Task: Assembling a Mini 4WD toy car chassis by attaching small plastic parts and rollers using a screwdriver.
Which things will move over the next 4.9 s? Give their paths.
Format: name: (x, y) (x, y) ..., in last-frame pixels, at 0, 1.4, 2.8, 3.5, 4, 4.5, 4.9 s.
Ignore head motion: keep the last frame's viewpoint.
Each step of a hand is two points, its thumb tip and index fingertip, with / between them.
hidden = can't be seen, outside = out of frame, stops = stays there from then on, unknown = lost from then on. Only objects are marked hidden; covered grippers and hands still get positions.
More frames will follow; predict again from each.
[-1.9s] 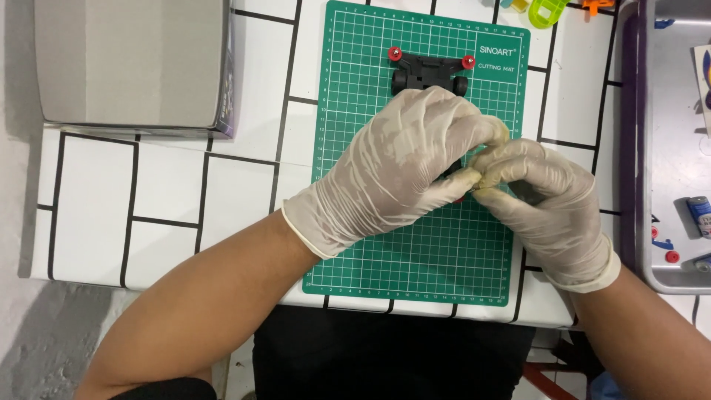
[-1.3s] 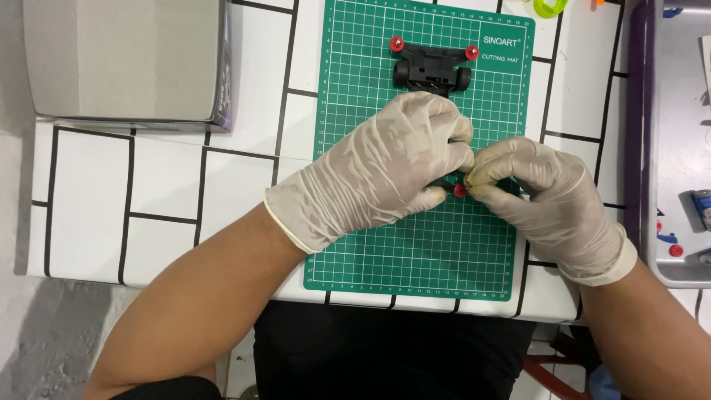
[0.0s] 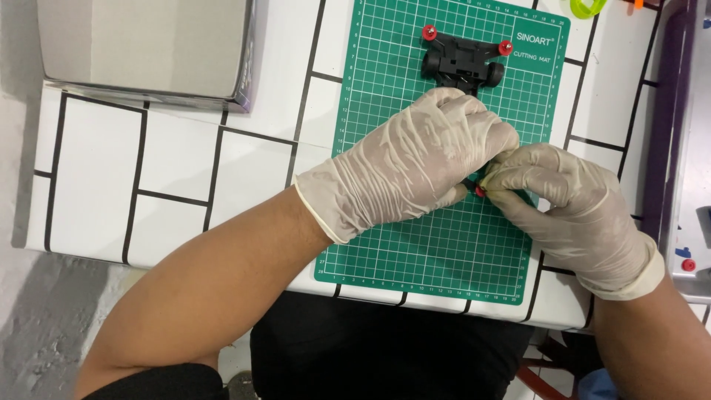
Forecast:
tiny silver screw: (482, 188) (477, 185) hidden (530, 189) (560, 194) (567, 195) (562, 193)
left hand: (463, 175)/(489, 156) (467, 172)/(490, 151) (470, 187)/(494, 151) (504, 170)/(530, 148) (564, 199)/(566, 197) (568, 193)/(574, 191) (561, 194)/(570, 186)
right hand: (487, 195)/(489, 189) (487, 182)/(493, 183) (486, 225)/(481, 213) (532, 192)/(536, 186) (548, 197)/(573, 189) (538, 192)/(573, 191) (541, 185)/(568, 190)

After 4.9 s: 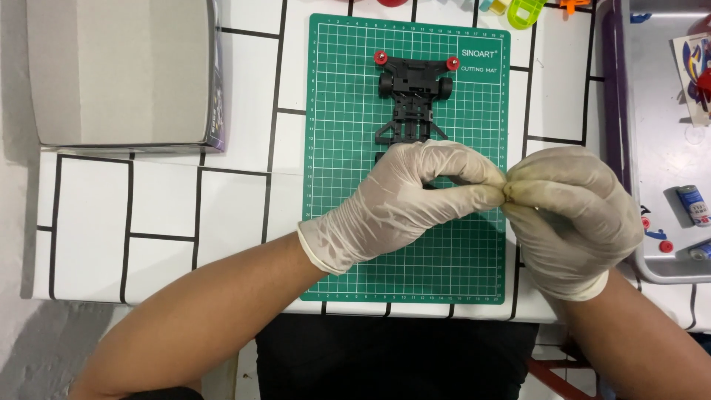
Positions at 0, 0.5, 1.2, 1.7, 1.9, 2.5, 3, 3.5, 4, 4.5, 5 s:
tiny silver screw: (505, 194) (486, 184) (448, 192) hidden hidden hidden (447, 193) stops
left hand: (498, 197)/(507, 188) (456, 150)/(472, 144) (432, 199)/(461, 148) (434, 197)/(454, 152) (434, 197)/(454, 152) (433, 194)/(448, 156) (432, 197)/(455, 152) (430, 201)/(455, 153) (428, 202)/(455, 153) (428, 201)/(452, 156) (431, 201)/(456, 152)
right hand: (492, 188)/(514, 190) (484, 174)/(493, 174) (455, 181)/(458, 184) (453, 185)/(455, 185) (452, 188)/(455, 187) (449, 192)/(455, 188) (454, 194)/(453, 185) (451, 191)/(451, 190) (448, 192)/(454, 188) (445, 194)/(453, 192) (459, 194)/(449, 180)

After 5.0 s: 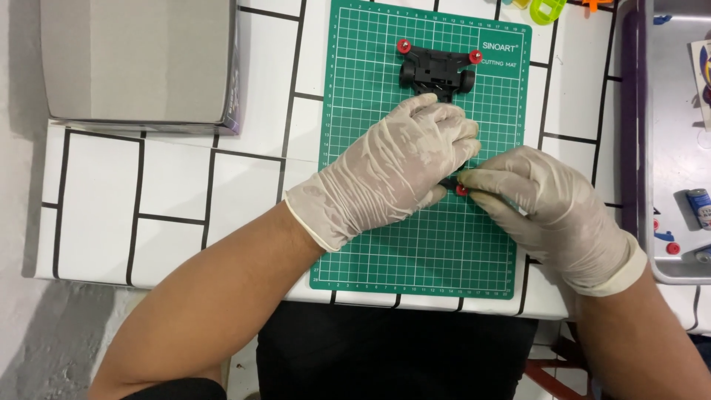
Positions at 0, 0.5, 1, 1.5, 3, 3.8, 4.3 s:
small red plastic roller: (672, 248) (672, 248) (672, 248) (672, 248) (675, 250) outside (588, 161)
left hand: (444, 194)/(473, 145) (443, 196)/(474, 145) (441, 194)/(473, 146) (452, 191)/(490, 134) (473, 86)/(476, 91) (465, 85)/(468, 94) (459, 84)/(456, 87)
right hand: (473, 188)/(465, 173) (466, 182)/(468, 186) (463, 187)/(471, 194) (517, 166)/(518, 142) (679, 249)/(682, 246) outside (584, 179)/(597, 143)

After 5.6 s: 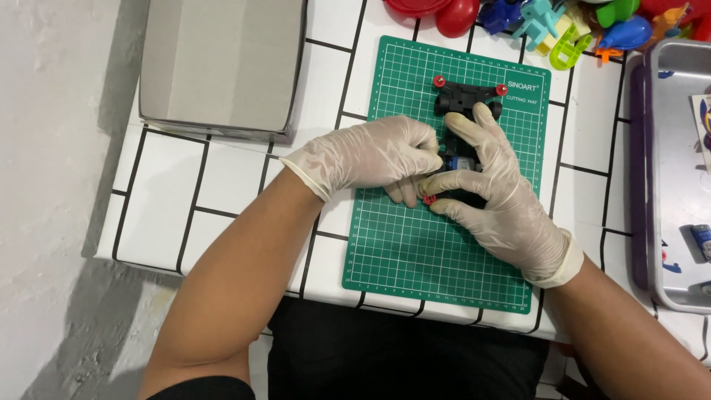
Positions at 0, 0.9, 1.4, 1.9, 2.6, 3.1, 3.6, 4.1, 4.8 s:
left hand: (438, 163)/(429, 173) (443, 160)/(432, 176) (436, 161)/(431, 174) (442, 161)/(434, 176) (445, 159)/(432, 176) (453, 131)/(452, 149) (506, 147)/(514, 136) (503, 154)/(506, 139) (502, 156)/(505, 150)
right hand: (433, 204)/(425, 190) (434, 217)/(440, 191) (475, 216)/(486, 189) outside outside (697, 198)/outside (531, 127)/(536, 133) (509, 141)/(514, 142) (505, 155)/(523, 144)

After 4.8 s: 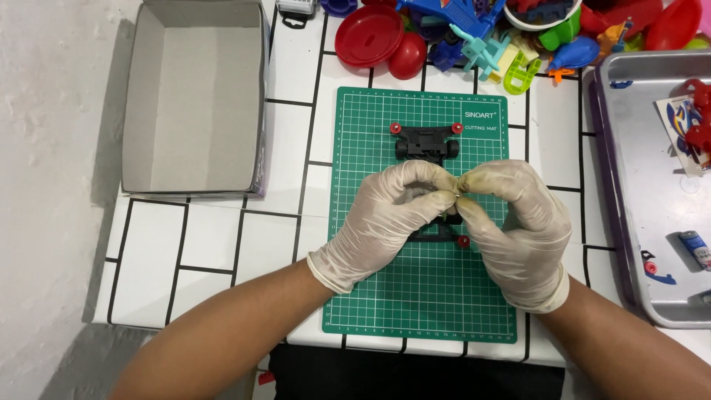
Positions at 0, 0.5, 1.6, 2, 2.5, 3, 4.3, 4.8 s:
tiny silver screw: (458, 193) (453, 192) (451, 188) (450, 187) (456, 197) (446, 181) (448, 205) (435, 214)
left hand: (452, 197)/(454, 190) (445, 190)/(452, 181) (444, 188)/(452, 181) (444, 191)/(447, 184) (452, 201)/(455, 195) (442, 181)/(444, 183) (442, 203)/(453, 188) (430, 208)/(432, 205)
right hand: (456, 195)/(469, 185) (450, 203)/(464, 193) (504, 188)/(481, 186) (490, 183)/(464, 175) (498, 174)/(483, 215) (498, 181)/(467, 161) (453, 209)/(458, 203) (441, 229)/(440, 216)

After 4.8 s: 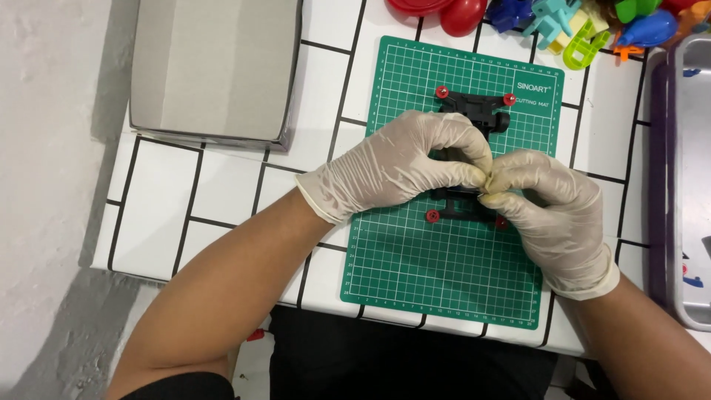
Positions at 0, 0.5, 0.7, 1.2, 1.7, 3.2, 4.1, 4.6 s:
tiny silver screw: (485, 188) (460, 206) (444, 218) (428, 217) hidden hidden hidden (426, 215)
left hand: (485, 179)/(486, 177) (447, 166)/(463, 181) (425, 187)/(423, 188) (417, 225)/(418, 197) (416, 214)/(413, 208) (423, 224)/(416, 200) stops
right hand: (486, 204)/(487, 191) (463, 215)/(467, 204) (445, 220)/(449, 220) (435, 219)/(433, 215) (427, 219)/(431, 216) (433, 217)/(425, 213) (433, 216)/(427, 214) (434, 223)/(424, 204)

